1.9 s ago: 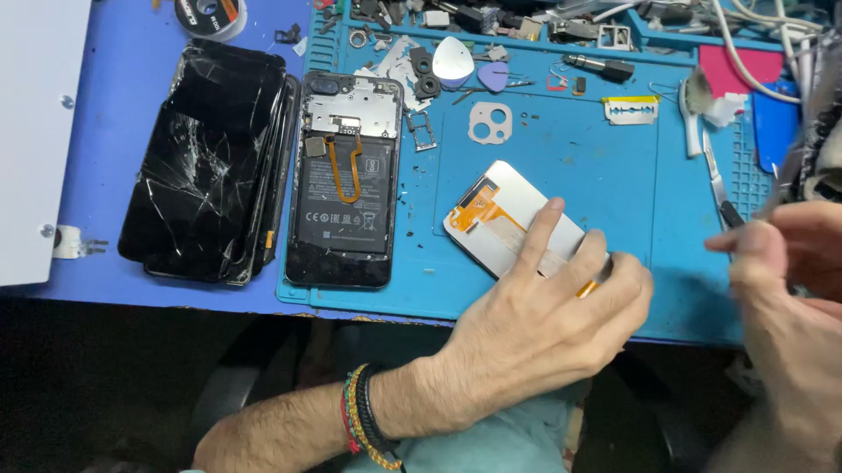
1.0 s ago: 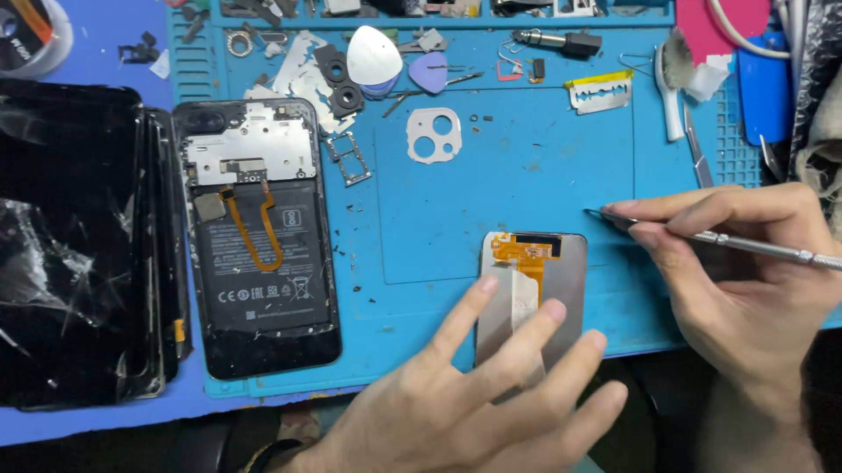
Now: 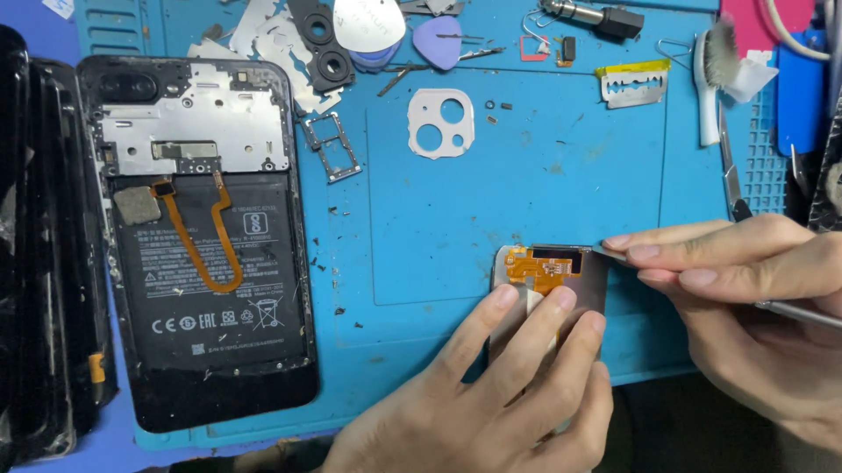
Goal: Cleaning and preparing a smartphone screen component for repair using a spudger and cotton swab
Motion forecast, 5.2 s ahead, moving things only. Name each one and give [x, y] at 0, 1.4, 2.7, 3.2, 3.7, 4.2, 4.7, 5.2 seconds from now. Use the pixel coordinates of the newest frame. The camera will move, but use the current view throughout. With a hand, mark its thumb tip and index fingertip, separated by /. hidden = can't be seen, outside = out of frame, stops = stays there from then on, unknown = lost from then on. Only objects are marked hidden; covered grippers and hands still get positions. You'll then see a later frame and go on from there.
phone screen panel with orange flex cable: [547, 368] [560, 390] [550, 381] [550, 379] [542, 379] [535, 382] [541, 383] [536, 376]
metal spudger: [750, 301] [838, 256] [764, 310] [754, 305] [790, 238] [787, 253] [770, 263] [753, 292]
left hand: [583, 390]/[597, 377] [607, 411]/[612, 408] [600, 406]/[599, 402] [598, 411]/[599, 399] [594, 410]/[588, 397] [589, 405]/[584, 395] [593, 409]/[591, 394] [577, 405]/[580, 393]
right hand: [656, 251]/[643, 272] [715, 224]/[783, 232] [651, 267]/[694, 289] [646, 262]/[700, 288] [688, 233]/[759, 237] [686, 214]/[729, 250] [646, 234]/[671, 252] [641, 254]/[652, 293]

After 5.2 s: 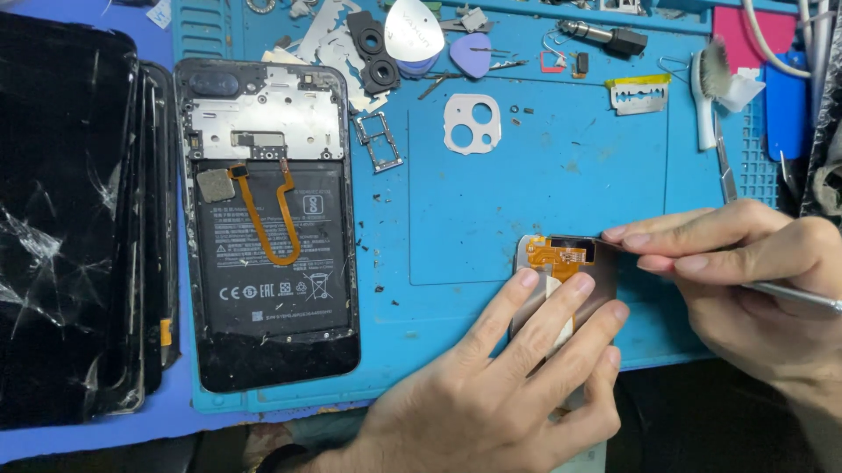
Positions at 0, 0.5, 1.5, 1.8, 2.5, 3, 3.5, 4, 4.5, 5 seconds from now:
metal spudger: [750, 284] [728, 313] [720, 319] [724, 321] [725, 311] [731, 310] [729, 308] [725, 310] [731, 307] [727, 302]
right hand: [649, 253]/[660, 287] [640, 284]/[646, 293] [650, 303]/[640, 292] [649, 304]/[640, 293] [648, 295]/[631, 281] [644, 303]/[651, 293] [648, 287]/[628, 279] [654, 289]/[624, 282] [662, 297]/[627, 274] [668, 290]/[629, 267]

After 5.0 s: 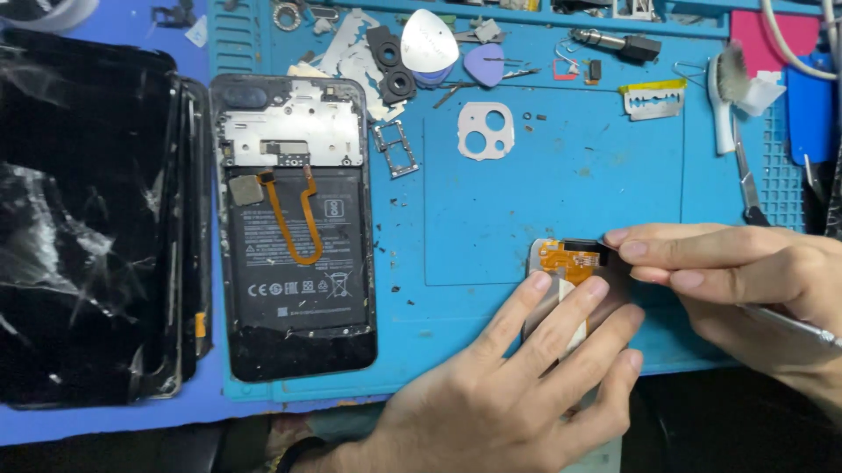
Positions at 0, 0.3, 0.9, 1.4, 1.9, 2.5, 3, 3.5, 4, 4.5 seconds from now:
phone screen panel with orange flex cable: [574, 355] [576, 357] [576, 357] [592, 360] [619, 381] [633, 381] [701, 385] [677, 453] [669, 450] [642, 416]
metal spudger: [745, 306] [724, 304] [782, 269] [826, 190] outside [768, 241] outside [827, 265] [770, 311] [719, 319]
left hand: [621, 390]/[626, 367] [625, 392]/[629, 369] [623, 392]/[633, 370] [629, 392]/[651, 372] [654, 414]/[689, 392] [478, 398]/[543, 343] [702, 323]/[683, 173] [745, 366]/[725, 296] [719, 366]/[690, 376] [724, 359]/[685, 355]
right hand: [684, 293]/[645, 271] [665, 285]/[622, 270] [677, 214]/[658, 226] [737, 173]/[797, 158] [822, 194]/[758, 178] [711, 275]/[678, 283] outside/[824, 305] [810, 313]/[779, 304] [774, 339]/[757, 328] [731, 312]/[735, 303]

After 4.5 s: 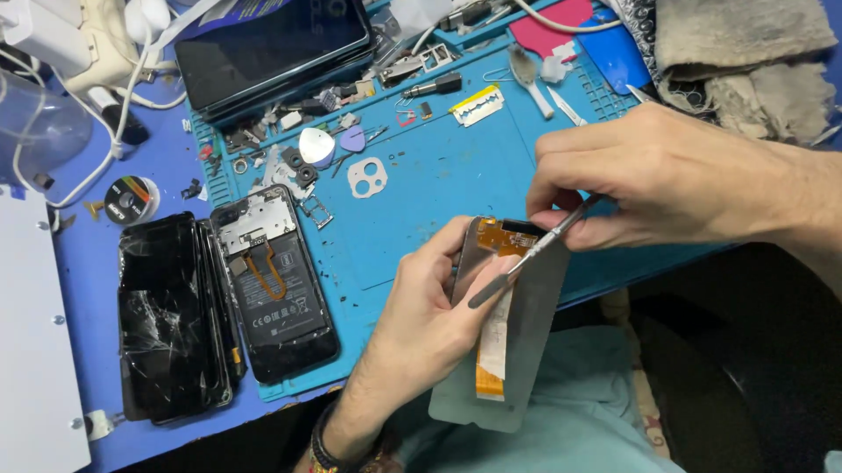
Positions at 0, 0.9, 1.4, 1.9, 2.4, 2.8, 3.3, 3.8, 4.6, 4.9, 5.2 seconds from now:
phone screen panel with orange flex cable: [499, 323] [500, 320] [499, 324] [497, 320] [492, 316] [442, 280] [426, 286] [449, 295] [411, 281] [411, 282] [419, 284]
metal spudger: [550, 236] [537, 199] [512, 237] [518, 208] [592, 123] [644, 170] [612, 166] [605, 168] [520, 159] [543, 191] [548, 193]
left hand: [517, 261]/[500, 268] [513, 262]/[512, 243] [516, 264]/[498, 275] [504, 262]/[513, 244] [499, 257]/[496, 260] [449, 244]/[352, 152] [432, 271]/[422, 211] [537, 352]/[455, 221] [418, 254]/[428, 238] [419, 249]/[430, 247] [429, 242]/[433, 248]
right hand: [561, 228]/[551, 221] [525, 216]/[524, 212] [532, 227]/[552, 214] [527, 224]/[522, 207] [592, 151]/[585, 154] [669, 114]/[651, 131] [566, 172]/[582, 169] [564, 174]/[575, 172] [484, 174]/[501, 165] [505, 185]/[507, 207] [502, 185]/[509, 208]

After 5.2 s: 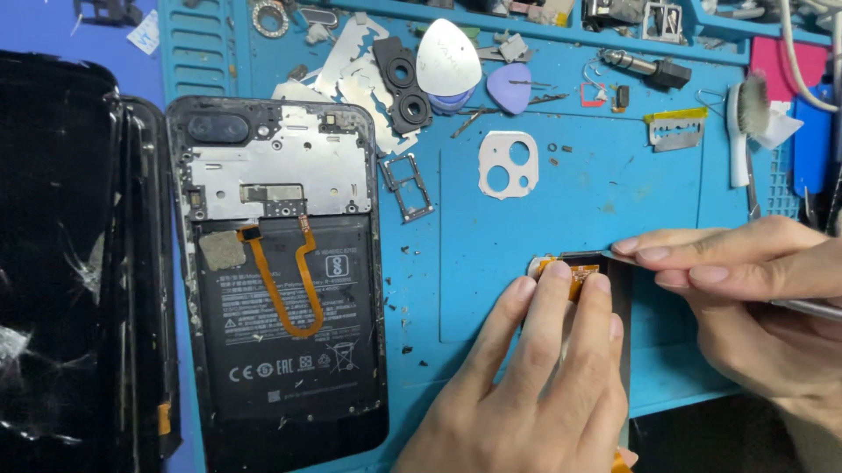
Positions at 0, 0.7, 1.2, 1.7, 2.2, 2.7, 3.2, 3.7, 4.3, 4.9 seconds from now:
phone screen panel with orange flex cable: [576, 381] [575, 388] [578, 397] [577, 392] [579, 400] [579, 403] [572, 404] [579, 410] [585, 411] [586, 407]
metal spudger: [763, 301] [753, 306] [750, 302] [739, 309] [726, 314] [726, 318] [723, 304] [731, 310] [735, 312] [738, 294]
left hand: [632, 332]/[607, 328] [613, 364]/[611, 310] [610, 381]/[613, 311] [611, 380]/[613, 316] [615, 389]/[618, 313] [616, 401]/[618, 321] [609, 402]/[610, 324] [612, 413]/[616, 329] [620, 424]/[622, 326] [627, 431]/[620, 337]
right hand: [673, 249]/[658, 277] [657, 272]/[664, 293] [657, 262]/[648, 289] [656, 262]/[641, 282] [648, 274]/[637, 294] [654, 296]/[635, 285] [639, 266]/[623, 270] [637, 269]/[620, 281] [641, 266]/[619, 271] [635, 252]/[647, 292]

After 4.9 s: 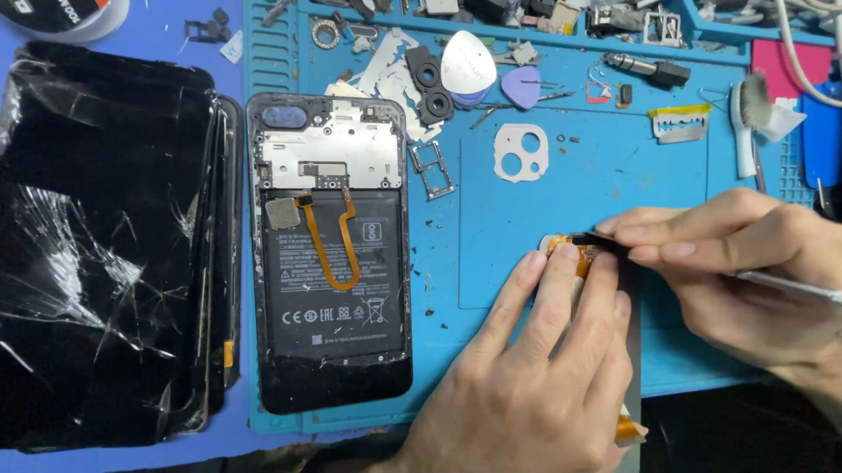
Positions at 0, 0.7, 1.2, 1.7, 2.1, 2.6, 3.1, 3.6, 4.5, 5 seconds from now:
metal spudger: [737, 273] [753, 288] [743, 295] [727, 294] [741, 297] [735, 294] [724, 291] [723, 303] [742, 317] [726, 319]
left hand: [621, 372]/[620, 302] [624, 336]/[618, 305] [622, 346]/[619, 298] [605, 345]/[614, 285] [610, 347]/[616, 293] [619, 350]/[622, 299] [610, 349]/[617, 292] [612, 343]/[618, 289] [616, 341]/[614, 298] [613, 352]/[620, 300]
right hand: [641, 238]/[653, 275] [654, 250]/[636, 254] [648, 263]/[635, 269] [643, 267]/[629, 269] [650, 265]/[630, 260] [653, 265]/[628, 256] [646, 269]/[627, 271] [643, 294]/[616, 258] [677, 303]/[633, 259] [666, 317]/[623, 268]

